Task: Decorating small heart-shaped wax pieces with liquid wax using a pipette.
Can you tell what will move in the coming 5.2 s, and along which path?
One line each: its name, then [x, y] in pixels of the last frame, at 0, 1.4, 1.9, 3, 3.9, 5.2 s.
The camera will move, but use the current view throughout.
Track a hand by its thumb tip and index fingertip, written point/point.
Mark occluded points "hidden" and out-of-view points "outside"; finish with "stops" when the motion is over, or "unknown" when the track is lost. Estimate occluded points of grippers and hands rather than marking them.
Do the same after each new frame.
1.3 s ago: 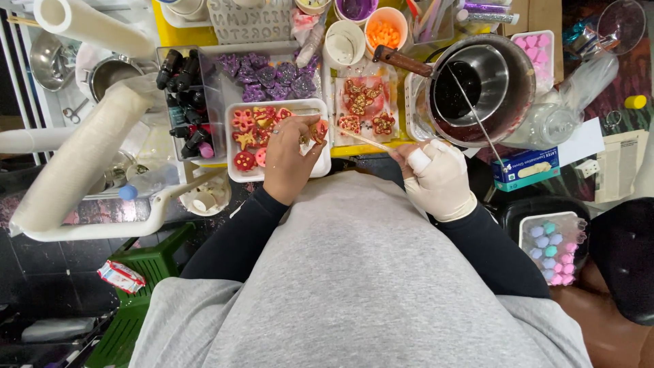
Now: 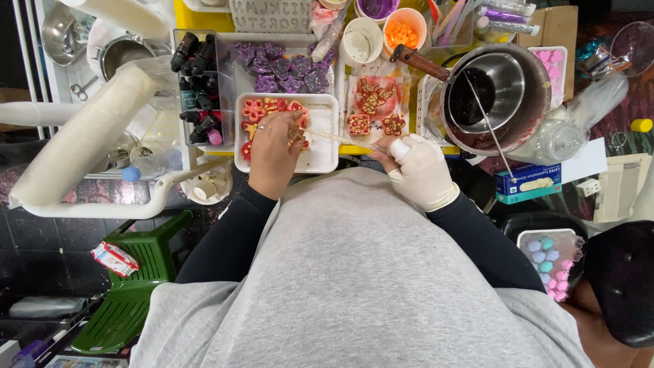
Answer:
clear plastic pipette: [345, 140] [347, 145] [326, 150] [350, 137] [345, 135] [378, 136]
pink and red heart-shaped wax piece: [301, 120] [298, 120] [294, 119] [301, 120] [304, 120] [318, 116]
left hand: [299, 141]/[294, 126] [292, 139]/[283, 126] [287, 140]/[277, 124] [303, 137]/[290, 127] [306, 138]/[296, 125] [326, 130]/[300, 115]
right hand: [372, 155]/[380, 148] [363, 157]/[372, 153] [356, 164]/[368, 157] [378, 151]/[385, 147] [370, 152]/[379, 146] [393, 156]/[400, 150]

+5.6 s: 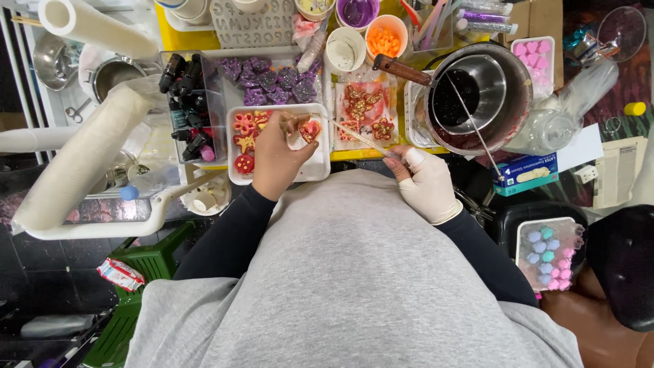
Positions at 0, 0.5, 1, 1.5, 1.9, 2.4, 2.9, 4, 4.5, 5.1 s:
clear plastic pipette: [370, 143] [368, 144] [368, 143] [363, 145] [360, 158] [349, 154] [344, 158] [349, 148] [374, 140] [383, 143]
red wax piece with gold snowflake pattern: hidden hidden hidden [295, 156] [295, 143] [293, 140] [292, 141] [295, 134] [316, 129] [322, 128]
left hand: [317, 144]/[296, 127] [319, 137]/[309, 122] [298, 151]/[283, 133] [286, 158]/[288, 151] [296, 152]/[288, 133] [294, 151]/[283, 130] [295, 151]/[283, 132] [299, 147]/[287, 126] [320, 144]/[307, 118] [326, 144]/[312, 118]
right hand: [385, 160]/[393, 152] [384, 161]/[391, 153] [383, 158]/[390, 150] [378, 160]/[385, 151] [382, 170]/[390, 159] [379, 161]/[387, 161] [377, 163]/[377, 161] [374, 162]/[380, 151] [405, 156]/[413, 144] [418, 159]/[420, 155]

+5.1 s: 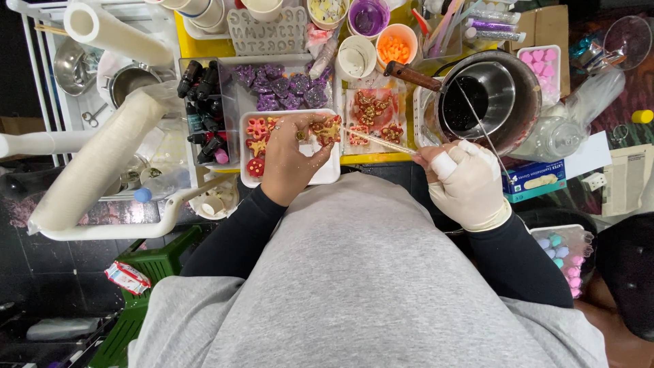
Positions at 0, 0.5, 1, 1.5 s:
right hand: [421, 160]/[423, 156] [413, 162]/[420, 155] [416, 156]/[422, 151] [405, 156]/[411, 151]

